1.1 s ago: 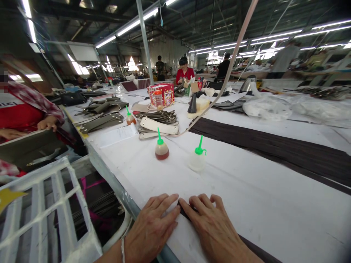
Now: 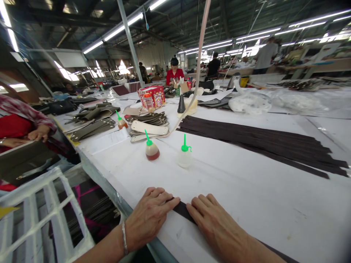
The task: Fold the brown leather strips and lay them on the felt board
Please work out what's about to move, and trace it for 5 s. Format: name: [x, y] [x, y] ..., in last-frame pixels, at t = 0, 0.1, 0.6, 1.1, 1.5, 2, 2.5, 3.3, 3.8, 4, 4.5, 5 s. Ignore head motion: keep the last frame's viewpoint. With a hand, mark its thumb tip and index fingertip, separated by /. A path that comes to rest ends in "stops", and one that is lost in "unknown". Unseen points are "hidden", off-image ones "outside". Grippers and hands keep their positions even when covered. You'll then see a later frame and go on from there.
dark brown leather strip: [241, 235] [244, 237] [248, 241] [257, 255] outside outside outside outside outside outside outside outside
left hand: [165, 209]/[182, 202] [166, 209]/[183, 202] [166, 209]/[187, 206] [167, 207]/[187, 206] [206, 225]/[224, 220] [226, 249]/[245, 241] [226, 250]/[256, 246] outside outside outside outside outside
right hand: [196, 217]/[189, 214] [199, 219]/[191, 215] [214, 228]/[204, 224] [244, 246]/[229, 243] [251, 249]/[239, 249] outside outside outside outside outside outside unknown

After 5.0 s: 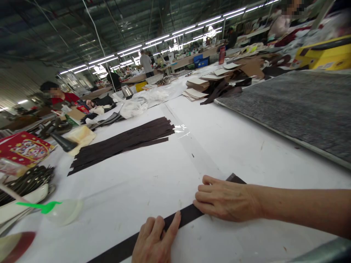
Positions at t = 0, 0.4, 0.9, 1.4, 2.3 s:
dark brown leather strip: [167, 223] [172, 223] [173, 224] [171, 227] [177, 224]
left hand: [159, 231]/[177, 211] [174, 224]/[188, 206] [185, 220]/[201, 201] [192, 216]/[209, 200] [210, 209]/[228, 190]
right hand: [204, 206]/[202, 208] [212, 202]/[213, 205] [221, 198]/[221, 201] [235, 193]/[230, 194] [257, 188]/[242, 186]

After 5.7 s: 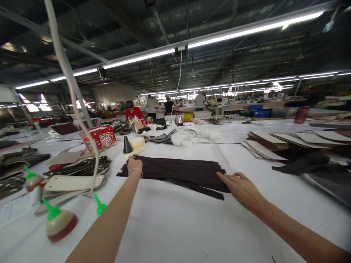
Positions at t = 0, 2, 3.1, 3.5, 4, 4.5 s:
left hand: [139, 156]/[134, 156] outside unknown

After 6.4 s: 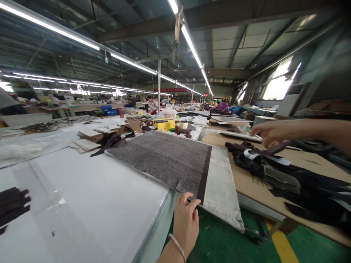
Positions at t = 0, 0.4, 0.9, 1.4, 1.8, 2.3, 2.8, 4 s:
dark brown leather strip: hidden [183, 228] outside hidden hidden hidden hidden hidden
left hand: [193, 211]/[202, 203] [146, 218]/[139, 200] outside unknown

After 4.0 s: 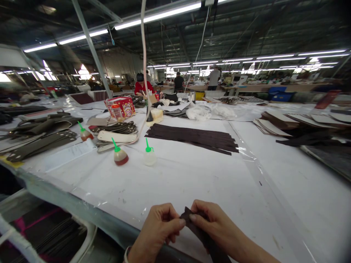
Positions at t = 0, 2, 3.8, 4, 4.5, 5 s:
dark brown leather strip: [217, 251] [248, 229] [190, 202] [192, 201] [192, 198] [193, 197]
left hand: [187, 218]/[176, 224] [148, 183]/[145, 186] [153, 188]/[151, 185] [150, 190]/[150, 184] [147, 202]/[154, 202] [146, 200]/[153, 193]
right hand: [188, 213]/[194, 223] outside [180, 201]/[176, 196] [158, 188]/[155, 181] [158, 189]/[154, 189] [159, 189]/[154, 189]

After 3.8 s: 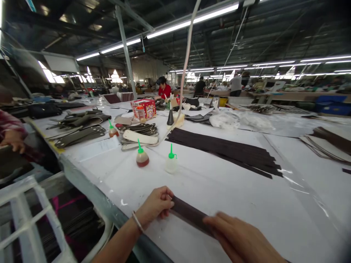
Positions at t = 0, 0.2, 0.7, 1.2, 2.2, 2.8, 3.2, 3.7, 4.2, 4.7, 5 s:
dark brown leather strip: [225, 234] [226, 231] [225, 228] [225, 226] [226, 226] [224, 225] [223, 222] [217, 219] [215, 217] [221, 221] [231, 226]
left hand: [176, 202]/[173, 197] [173, 203]/[172, 195] [169, 217]/[177, 219] [167, 213]/[175, 207] [167, 214]/[173, 206] [165, 214]/[173, 205] [164, 214]/[173, 205] [164, 209]/[170, 203] [164, 211]/[170, 203] [167, 205]/[172, 210] [168, 206]/[176, 207]
right hand: [211, 228]/[204, 219] [182, 203]/[178, 193] [180, 203]/[175, 201] [180, 202]/[175, 201] [182, 203]/[173, 203] [183, 205]/[173, 201] [180, 208]/[173, 202] [184, 207]/[170, 198] [185, 209]/[170, 198] [187, 205]/[175, 191] [189, 208]/[181, 209]

